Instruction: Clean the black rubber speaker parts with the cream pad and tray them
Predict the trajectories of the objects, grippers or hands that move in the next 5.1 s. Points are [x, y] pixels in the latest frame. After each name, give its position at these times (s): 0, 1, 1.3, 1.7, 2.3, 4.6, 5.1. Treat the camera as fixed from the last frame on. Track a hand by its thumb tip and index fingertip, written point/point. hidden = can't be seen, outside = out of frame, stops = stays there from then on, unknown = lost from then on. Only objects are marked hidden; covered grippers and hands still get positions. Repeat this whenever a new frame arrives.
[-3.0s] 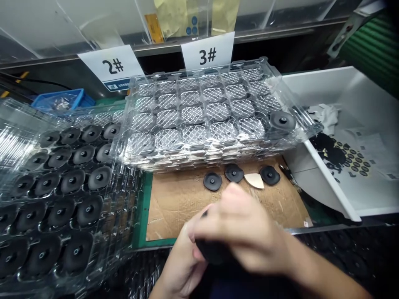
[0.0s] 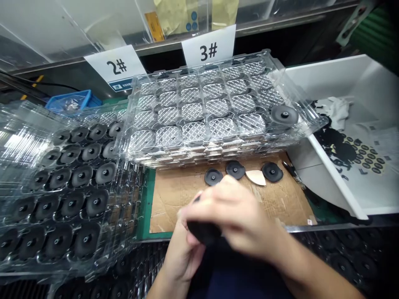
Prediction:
black rubber speaker part: [203, 228] [193, 211] [202, 224] [191, 231] [218, 230] hidden [122, 113]
cream triangular pad: hidden [182, 233] [200, 204] [220, 201] [224, 200] stops
left hand: [190, 225]/[197, 201] [193, 220]/[194, 200] [193, 230]/[202, 198] [167, 243]/[190, 204] [222, 251]/[202, 211] unknown
right hand: [210, 208]/[192, 209] [197, 232]/[181, 225] [220, 214]/[199, 211] [225, 199]/[218, 195] [241, 219]/[236, 214] unknown

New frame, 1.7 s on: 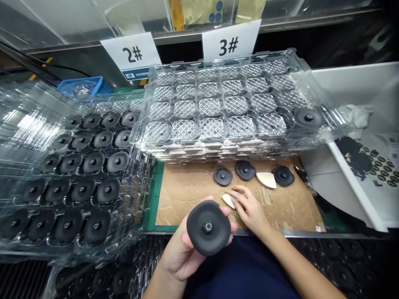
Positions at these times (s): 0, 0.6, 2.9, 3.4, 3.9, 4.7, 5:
black rubber speaker part: [208, 228] [231, 229] hidden [136, 103] stops
black rubber speaker part: hidden hidden hidden outside outside [210, 221] [193, 212]
left hand: [192, 238]/[210, 201] [236, 251]/[223, 208] unknown
right hand: [237, 199]/[229, 194] [258, 220]/[252, 215] unknown

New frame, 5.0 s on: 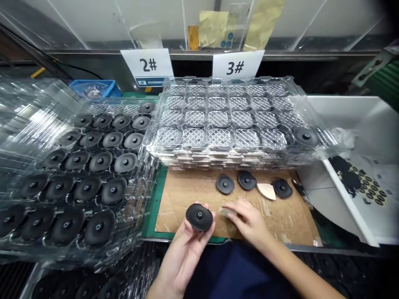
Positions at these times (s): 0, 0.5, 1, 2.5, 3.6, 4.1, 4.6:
black rubber speaker part: [199, 217] [210, 216] [238, 260] [231, 223] [227, 214] [216, 219] [218, 221]
cream triangular pad: [226, 212] [198, 218] hidden [221, 207] hidden hidden hidden
left hand: [192, 218]/[198, 205] [209, 222]/[208, 200] [239, 243]/[250, 229] [233, 228]/[226, 200] [227, 227]/[225, 200] [212, 222]/[210, 197] [206, 231]/[214, 200]
right hand: [229, 213]/[222, 208] [224, 235]/[208, 222] [248, 195]/[232, 195] [252, 223]/[229, 220] [245, 233]/[226, 222] [252, 217]/[227, 217] [235, 190]/[219, 187]

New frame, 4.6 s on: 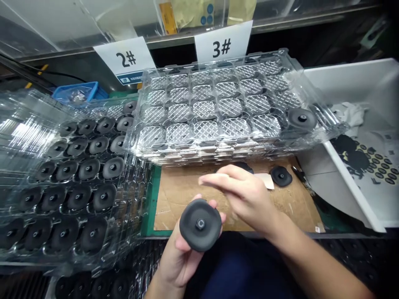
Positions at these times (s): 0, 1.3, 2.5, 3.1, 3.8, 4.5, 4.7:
black rubber speaker part: [200, 224] [205, 224] [200, 216] [201, 210] [196, 206] [190, 211] [187, 210]
cream triangular pad: hidden hidden [213, 230] [209, 236] [205, 203] [205, 207] [197, 224]
left hand: [185, 238]/[198, 201] [191, 226]/[201, 206] [197, 220]/[193, 194] [196, 215]/[191, 191] [196, 214]/[181, 188] [194, 224]/[179, 193] [191, 219]/[176, 191]
right hand: [219, 189]/[202, 187] [214, 210]/[196, 208] [222, 233]/[206, 227] [228, 223]/[211, 218] [225, 217]/[213, 204] [215, 225]/[202, 217] [214, 218]/[201, 209]

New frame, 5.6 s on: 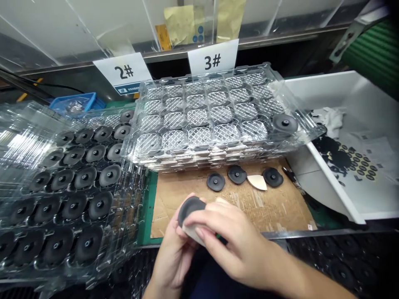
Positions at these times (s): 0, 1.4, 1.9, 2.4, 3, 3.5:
black rubber speaker part: [192, 214] hidden [178, 230] [171, 226] [216, 241] [267, 243]
cream triangular pad: [193, 233] [209, 205] [184, 206] [189, 202] stops
right hand: [197, 232]/[180, 229] [204, 231]/[188, 234] [187, 203]/[180, 202] [208, 209]/[200, 205] [228, 249]/[220, 236] [287, 257]/[283, 245]

